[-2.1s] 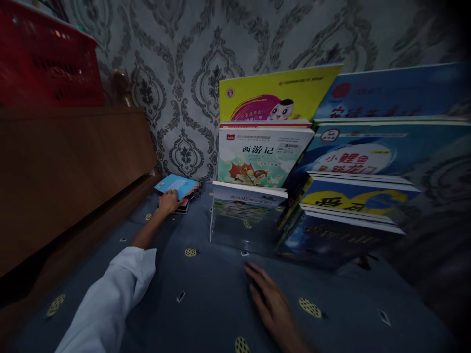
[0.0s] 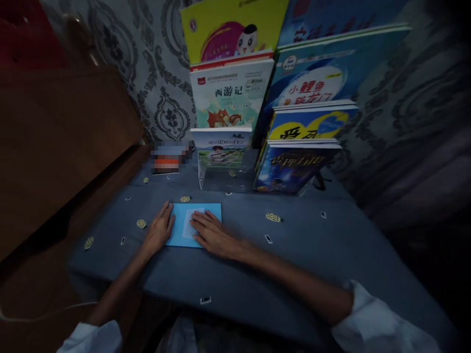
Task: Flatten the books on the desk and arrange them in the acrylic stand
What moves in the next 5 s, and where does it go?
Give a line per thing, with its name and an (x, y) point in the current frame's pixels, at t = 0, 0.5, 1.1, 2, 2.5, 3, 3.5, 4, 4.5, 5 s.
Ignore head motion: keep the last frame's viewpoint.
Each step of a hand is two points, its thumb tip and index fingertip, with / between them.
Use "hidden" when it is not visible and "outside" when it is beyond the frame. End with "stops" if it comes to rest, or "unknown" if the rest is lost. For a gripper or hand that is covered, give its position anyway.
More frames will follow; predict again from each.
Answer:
light-blue paperback with a girl on the cover: (193, 225) (249, 232) (281, 239) (289, 243) (282, 239) (282, 238) (281, 246) (276, 247) stops
left hand: (173, 216)/(173, 205) (219, 225)/(220, 205) (257, 226)/(258, 208) (264, 228)/(265, 206) (283, 238)/(280, 212) (339, 279)/(338, 242) (291, 287)/(298, 254) (268, 214)/(270, 208) (248, 219)/(253, 201) (258, 227)/(259, 210)
right hand: (195, 236)/(189, 224) (225, 227)/(214, 212) (265, 226)/(257, 209) (300, 229)/(293, 207) (317, 208)/(300, 197) (333, 197)/(303, 197) (309, 238)/(293, 228) (317, 282)/(298, 262) (250, 222)/(240, 206) (288, 228)/(280, 210)

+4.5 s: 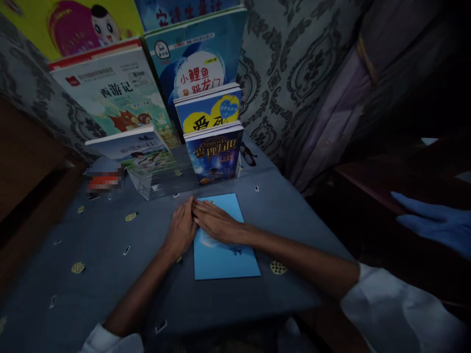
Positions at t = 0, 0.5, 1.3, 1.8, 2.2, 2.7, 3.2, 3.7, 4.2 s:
light-blue paperback with a girl on the cover: (223, 233) (223, 235) (220, 237) (222, 234) (223, 246) (234, 302) (219, 251) (222, 239) (223, 241)
left hand: (193, 216)/(194, 197) (203, 221)/(203, 204) (268, 304)/(271, 260) (225, 215)/(220, 195) (212, 233)/(201, 208) (220, 284)/(205, 244) unknown
right hand: (193, 220)/(183, 207) (227, 212)/(220, 197) (230, 209)/(221, 197) (233, 201)/(223, 189) (228, 234)/(218, 213) outside/(250, 328) (253, 245)/(244, 235) (237, 222)/(229, 212) (249, 210)/(242, 195)

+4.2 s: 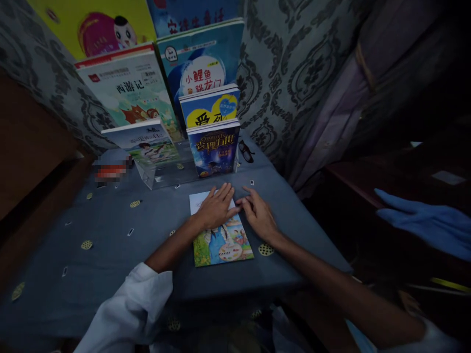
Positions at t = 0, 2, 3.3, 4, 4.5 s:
left hand: (240, 211)/(235, 192) (194, 205)/(188, 193) (211, 202)/(215, 192) (221, 200)/(227, 190) (228, 219)/(236, 208)
right hand: (243, 199)/(238, 187) (225, 219)/(220, 203) (217, 204)/(211, 191) (226, 210)/(218, 195) (235, 234)/(224, 215)

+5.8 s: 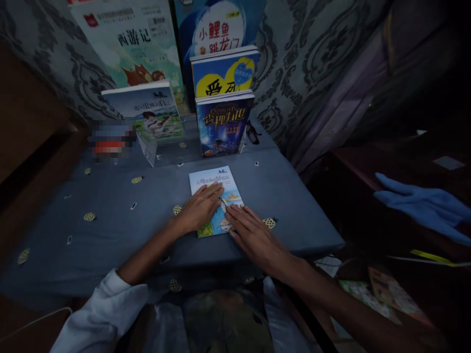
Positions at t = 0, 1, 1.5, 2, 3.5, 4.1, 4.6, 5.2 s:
light-blue paperback with a girl on the cover: (217, 200) (214, 201) (214, 200) (219, 200) (227, 203) (226, 197) (209, 176) (129, 90)
left hand: (220, 202)/(226, 191) (209, 261)/(205, 237) (212, 256)/(205, 234) (208, 240)/(203, 223) (203, 183)/(199, 187) (210, 180)/(198, 190) (187, 173)/(187, 181) (97, 82)/(103, 84)
right hand: (232, 230)/(221, 214) (212, 243)/(195, 231) (195, 212)/(183, 206) (196, 182)/(190, 174) (240, 208)/(236, 188) (240, 193)/(235, 182) (235, 175)/(230, 177) (159, 74)/(159, 83)

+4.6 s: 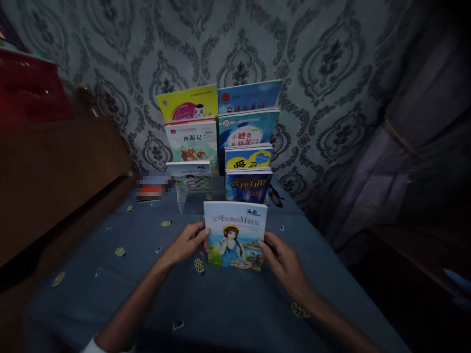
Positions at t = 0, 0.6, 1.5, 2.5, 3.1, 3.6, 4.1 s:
light-blue paperback with a girl on the cover: (234, 235) (183, 165) (193, 175) (194, 173) (194, 173) (194, 173) (193, 178)
left hand: (216, 229)/(213, 235) (170, 160)/(172, 160) (179, 173)/(179, 172) (181, 175)/(178, 174) (180, 174)/(178, 173) (180, 175)/(177, 173) (178, 183)/(177, 178)
right hand: (258, 239)/(254, 240) (207, 160)/(206, 164) (211, 177)/(206, 174) (209, 176)/(208, 165) (211, 177)/(208, 168) (210, 177)/(207, 167) (210, 183)/(210, 169)

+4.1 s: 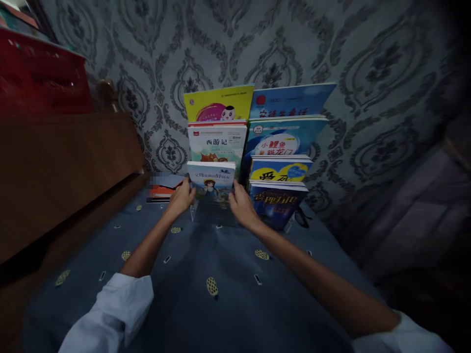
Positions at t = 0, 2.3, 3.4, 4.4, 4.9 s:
plain gray-blue notebook: (167, 181) hidden (174, 252) (230, 288) (283, 295)
right hand: (230, 193)/(230, 177) (228, 251)/(218, 247) (226, 251)/(216, 247) (240, 281)/(229, 268) (274, 265)/(262, 256)

